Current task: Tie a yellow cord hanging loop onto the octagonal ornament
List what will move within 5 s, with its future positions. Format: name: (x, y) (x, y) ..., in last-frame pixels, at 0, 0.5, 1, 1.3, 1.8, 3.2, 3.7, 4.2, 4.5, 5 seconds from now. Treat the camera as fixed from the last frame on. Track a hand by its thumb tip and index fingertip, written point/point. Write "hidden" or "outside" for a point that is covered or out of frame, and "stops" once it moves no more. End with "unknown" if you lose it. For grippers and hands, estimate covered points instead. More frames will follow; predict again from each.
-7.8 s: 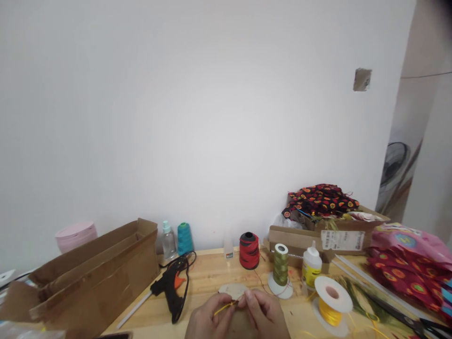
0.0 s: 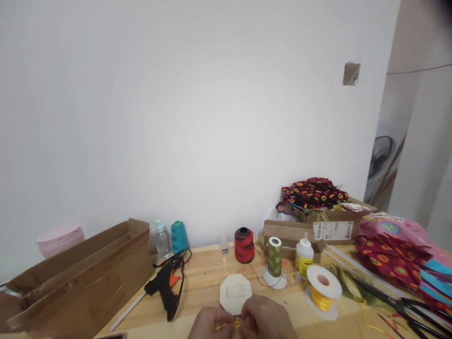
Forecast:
octagonal wooden ornament: (235, 294) (235, 293) (235, 292) (236, 292) (236, 290) (246, 306) (244, 312) (242, 301) (237, 295) (238, 300)
yellow cord piece: (236, 322) (236, 319) (233, 315) (235, 312) (237, 307) (233, 310) (235, 315) (233, 305) (232, 299) (234, 300)
right hand: (250, 329)/(243, 320) (249, 321)/(244, 320) (252, 309)/(250, 315) (248, 302)/(247, 308) (246, 299)/(242, 309) (247, 290)/(246, 298) (246, 297)/(245, 308) (246, 292)/(244, 299) (245, 298)/(240, 304) (247, 295)/(243, 302)

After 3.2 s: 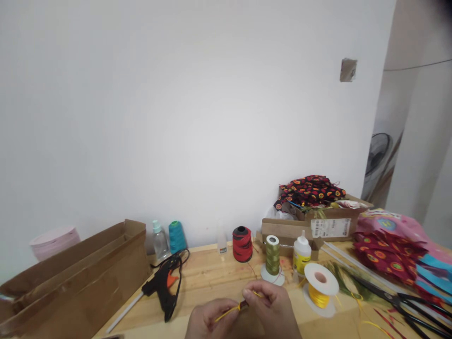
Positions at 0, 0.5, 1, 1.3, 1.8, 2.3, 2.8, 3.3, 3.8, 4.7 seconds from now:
octagonal wooden ornament: (243, 305) (241, 311) (239, 300) (234, 294) (235, 299) (243, 296) (242, 295) (242, 296) (242, 297) (240, 293)
yellow cord piece: (230, 310) (232, 315) (231, 304) (229, 298) (231, 300) (235, 303) (234, 303) (232, 301) (234, 302) (231, 302)
right hand: (244, 289)/(243, 297) (243, 296)/(242, 307) (243, 291)/(241, 299) (242, 297)/(237, 303) (244, 295)/(240, 301) (244, 297)/(239, 302) (245, 291)/(243, 303) (245, 291)/(240, 300) (246, 292)/(242, 303) (245, 312)/(244, 310)

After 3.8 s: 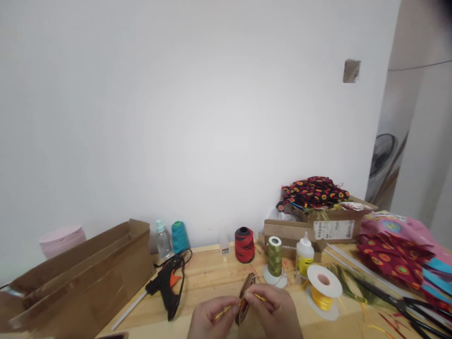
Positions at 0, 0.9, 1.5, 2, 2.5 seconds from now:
octagonal wooden ornament: (245, 298) (243, 293) (250, 282) (251, 279) (241, 287)
left hand: (239, 305)/(245, 302) (237, 304)/(239, 302) (239, 300)/(238, 300) (238, 301)/(237, 303) (237, 301)/(238, 309)
right hand: (249, 293)/(245, 304) (248, 312)/(247, 310) (250, 302)/(251, 311) (250, 301)/(251, 310) (253, 302)/(251, 306)

